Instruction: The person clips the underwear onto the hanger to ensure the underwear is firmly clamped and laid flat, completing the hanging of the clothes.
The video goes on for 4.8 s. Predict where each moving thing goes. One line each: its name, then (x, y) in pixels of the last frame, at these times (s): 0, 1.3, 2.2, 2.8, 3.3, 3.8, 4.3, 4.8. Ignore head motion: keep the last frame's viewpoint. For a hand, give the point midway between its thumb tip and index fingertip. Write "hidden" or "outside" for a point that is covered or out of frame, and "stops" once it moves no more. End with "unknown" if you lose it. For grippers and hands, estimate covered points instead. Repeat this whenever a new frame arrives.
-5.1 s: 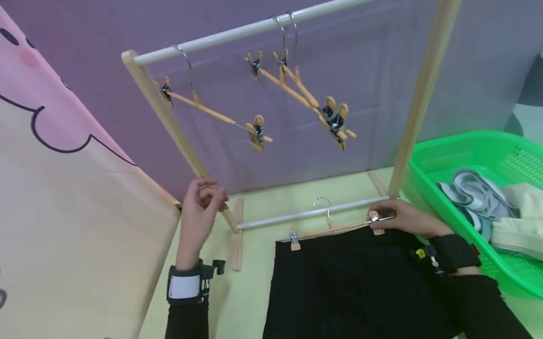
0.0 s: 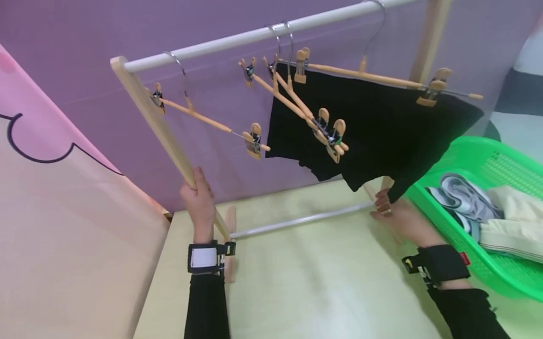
wooden clip hanger: (294, 96) (294, 96) (289, 92) (271, 96) (270, 98) (274, 98) (269, 99) (269, 99)

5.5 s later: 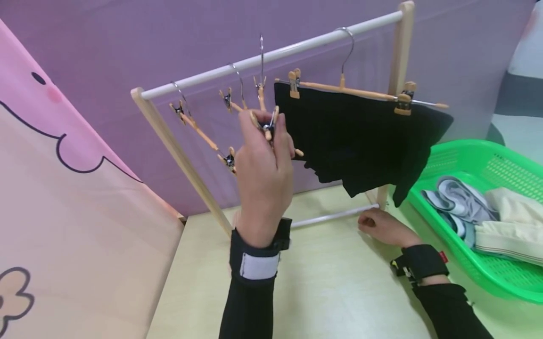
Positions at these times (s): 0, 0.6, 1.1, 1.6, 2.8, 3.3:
wooden clip hanger: (262, 103) (302, 108) (325, 136) (299, 103) (291, 108) (293, 106)
left hand: (281, 120) (332, 153) (347, 195) (325, 138) (309, 155) (343, 196)
right hand: (359, 227) (359, 227) (358, 226) (359, 227) (361, 224) (375, 230)

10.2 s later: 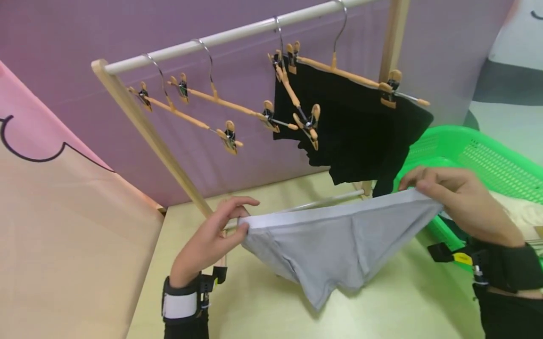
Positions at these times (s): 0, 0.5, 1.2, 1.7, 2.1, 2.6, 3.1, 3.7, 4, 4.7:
light grey underwear: (327, 245) (314, 247) (325, 246) (335, 266) (309, 243) (304, 235) (316, 239) (335, 254) (317, 279) (306, 246)
left hand: (254, 219) (217, 215) (273, 230) (334, 237) (227, 209) (229, 226) (236, 215) (197, 246) (207, 235) (191, 214)
right hand: (421, 195) (406, 202) (389, 193) (348, 223) (378, 206) (390, 200) (380, 199) (434, 207) (398, 203) (386, 206)

